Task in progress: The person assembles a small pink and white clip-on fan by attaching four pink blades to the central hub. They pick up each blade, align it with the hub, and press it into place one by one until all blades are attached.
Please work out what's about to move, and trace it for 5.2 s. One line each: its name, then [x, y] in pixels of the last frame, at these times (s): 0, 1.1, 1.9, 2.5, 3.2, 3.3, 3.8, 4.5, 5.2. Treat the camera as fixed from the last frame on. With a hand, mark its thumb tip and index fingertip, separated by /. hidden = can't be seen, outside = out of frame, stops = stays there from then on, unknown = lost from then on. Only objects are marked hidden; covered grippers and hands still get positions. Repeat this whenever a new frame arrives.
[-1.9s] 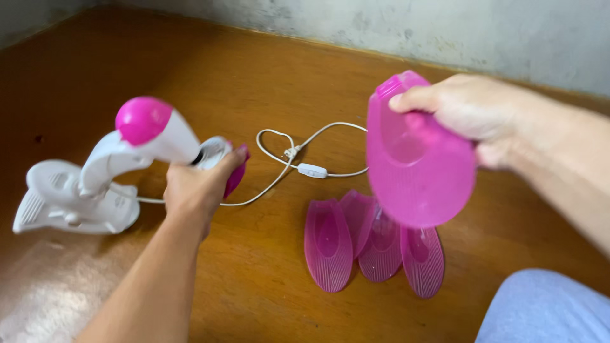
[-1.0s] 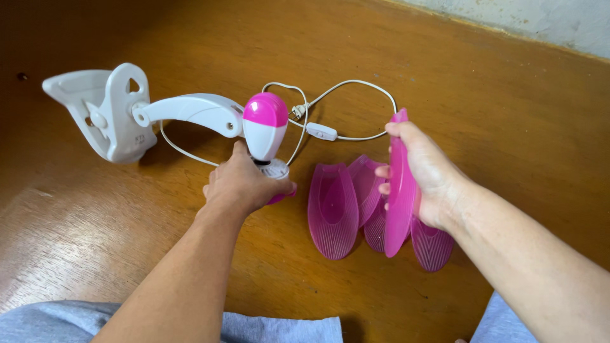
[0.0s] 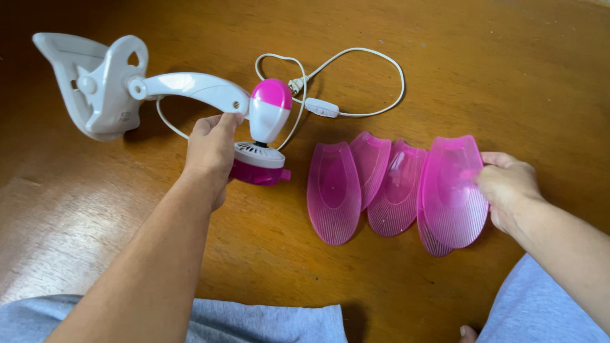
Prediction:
pink and white clip-on fan: [214, 93] [235, 89] [235, 89] [235, 89] [235, 89] [235, 89] [235, 89] [237, 84] [240, 78]
translucent pink fan blade: [455, 191] [472, 177] stops
left hand: [238, 118]/[226, 122] [218, 111]/[223, 129] [171, 181]/[255, 175] [197, 157]/[253, 174] [304, 165]/[282, 164] [303, 173]/[287, 166] [304, 180]/[291, 175] [291, 130]/[251, 114] [295, 124]/[259, 121]
right hand: [470, 175]/[470, 159] [485, 132]/[491, 128] [514, 155]/[410, 177] [500, 159]/[423, 174] [414, 196]/[438, 169] [415, 195]/[439, 170] [410, 185]/[429, 161] [360, 199]/[359, 177] [330, 207]/[333, 198]

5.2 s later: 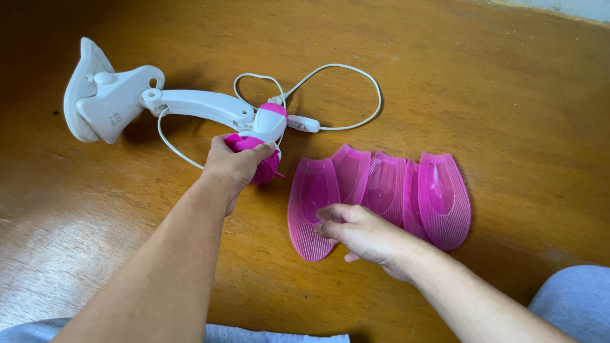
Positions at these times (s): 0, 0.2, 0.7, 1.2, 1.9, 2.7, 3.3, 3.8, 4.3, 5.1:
pink and white clip-on fan: [214, 107] [214, 105] [214, 106] [214, 107] [207, 115] [205, 126] [164, 114] [142, 102] [134, 106] [150, 118]
translucent pink fan blade: [314, 205] [314, 205] [314, 205] [314, 205] [314, 205] [363, 175] [337, 158] [341, 178] [336, 182] [339, 183]
left hand: [274, 146]/[238, 143] [277, 147]/[240, 142] [278, 145]/[242, 141] [278, 144]/[239, 139] [287, 151]/[232, 138] [247, 155]/[263, 151] [205, 101]/[232, 94] [231, 94]/[234, 102] [238, 106]/[227, 100] [244, 117]/[233, 112]
right hand: [315, 227]/[317, 216] [313, 228]/[313, 214] [320, 226]/[327, 206] [317, 224]/[335, 210] [317, 228]/[347, 211] [345, 190]/[323, 167] [302, 202]/[326, 146] [325, 234]/[347, 150] [332, 250]/[361, 150] [350, 240]/[360, 147]

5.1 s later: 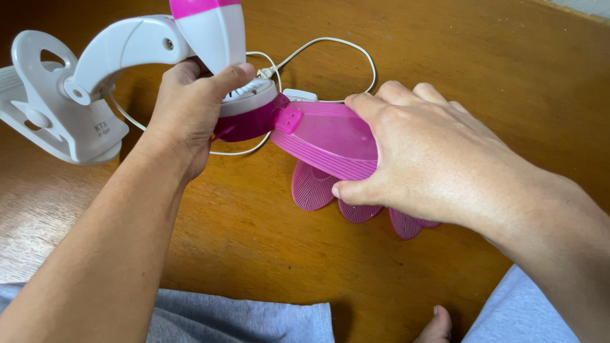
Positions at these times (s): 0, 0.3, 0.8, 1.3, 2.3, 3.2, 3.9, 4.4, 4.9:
pink and white clip-on fan: [152, 43] [129, 47] [154, 90] [168, 154] [249, 143] [227, 122] [225, 120] [221, 127] [214, 130]
translucent pink fan blade: [338, 140] [338, 135] [356, 118] [324, 142] [323, 136] [336, 107] [331, 98] [326, 100] [326, 107]
left hand: [246, 67]/[233, 66] [227, 77]/[210, 60] [224, 66]/[242, 64] [232, 122]/[238, 126] [298, 104]/[318, 61] [148, 66]/[144, 52] [188, 129]/[184, 126] [189, 125]/[186, 123] [160, 45]/[151, 32]
right hand: [346, 196]/[360, 108] [349, 191]/[362, 94] [325, 125]/[332, 116] [321, 104]/[297, 127] [307, 110]/[292, 130] [320, 87]/[303, 108] [313, 77]/[297, 104] [302, 75]/[289, 103] [304, 79]/[299, 105]

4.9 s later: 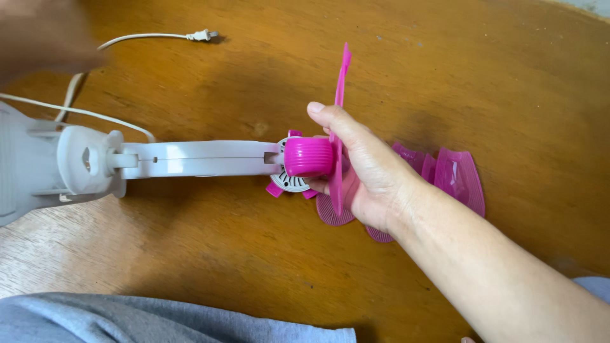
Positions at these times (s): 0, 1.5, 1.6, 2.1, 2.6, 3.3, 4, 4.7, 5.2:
pink and white clip-on fan: [219, 158] [160, 161] [154, 157] [197, 115] [179, 104] [101, 81] [116, 95] [116, 105] [112, 107]
translucent pink fan blade: [338, 131] [376, 175] [392, 171] [401, 156] [380, 136] [388, 186] [408, 193] [407, 198] [408, 204]
left hand: [164, 58]/[154, 41] [247, 52]/[258, 93] [246, 51]/[250, 79] [281, 19]/[259, 46] [292, 138]/[261, 163] [238, 35]/[235, 47] [263, 74]/[261, 72] [265, 91]/[259, 85] [263, 92]/[257, 84]
right hand: [316, 105]/[310, 127] [378, 138]/[355, 170] [388, 127]/[366, 171] [363, 138]/[345, 182] [357, 87]/[334, 161] [367, 151]/[367, 167] [380, 157]/[390, 167] [371, 163]/[387, 171] [373, 170]/[383, 176]

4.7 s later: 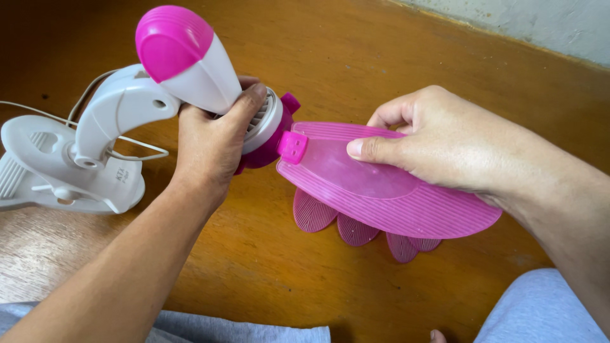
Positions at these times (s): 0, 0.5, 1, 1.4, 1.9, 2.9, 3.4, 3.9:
translucent pink fan blade: [383, 181] [385, 187] [382, 184] [387, 185] [392, 185] [385, 192] [355, 218] [366, 215]
left hand: [261, 90]/[256, 88] [260, 90]/[254, 87] [263, 95]/[257, 91] [262, 95]/[257, 91] [263, 99]/[257, 95] [253, 96]/[252, 96] [253, 83]/[251, 84] [251, 83]/[249, 82]
right hand: [352, 150]/[366, 160] [353, 155]/[363, 165] [347, 153]/[357, 160] [353, 156]/[364, 163] [356, 155]/[366, 164] [335, 160]/[359, 175] [328, 172]/[321, 178] [322, 164]/[322, 167]

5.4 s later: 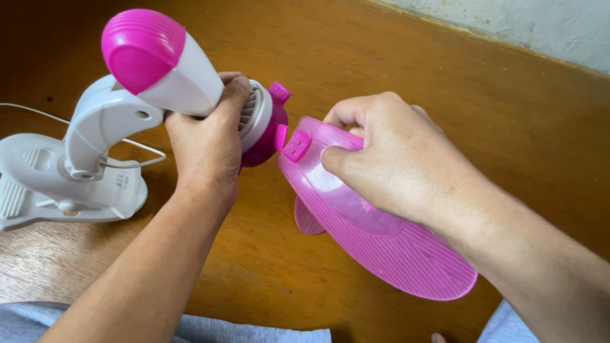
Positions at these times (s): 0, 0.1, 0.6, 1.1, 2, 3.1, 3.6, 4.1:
pink and white clip-on fan: [119, 108] [118, 107] [124, 106] [124, 106] [136, 114] [140, 123] [133, 123] [113, 140]
translucent pink fan blade: [374, 212] [377, 211] [372, 212] [361, 226] [381, 222] [366, 237] [354, 185] [362, 130]
left hand: [243, 79]/[242, 79] [242, 78]/[241, 78] [245, 83]/[246, 83] [249, 88]/[249, 84] [256, 101]/[248, 104] [255, 102]/[243, 104] [255, 78]/[238, 105] [226, 70]/[196, 84]
right hand: [332, 160]/[328, 151] [325, 156]/[323, 145] [325, 155]/[326, 146] [314, 152]/[314, 154] [319, 154]/[318, 166] [297, 205]/[327, 160] [308, 182]/[326, 112] [406, 142]/[378, 142]

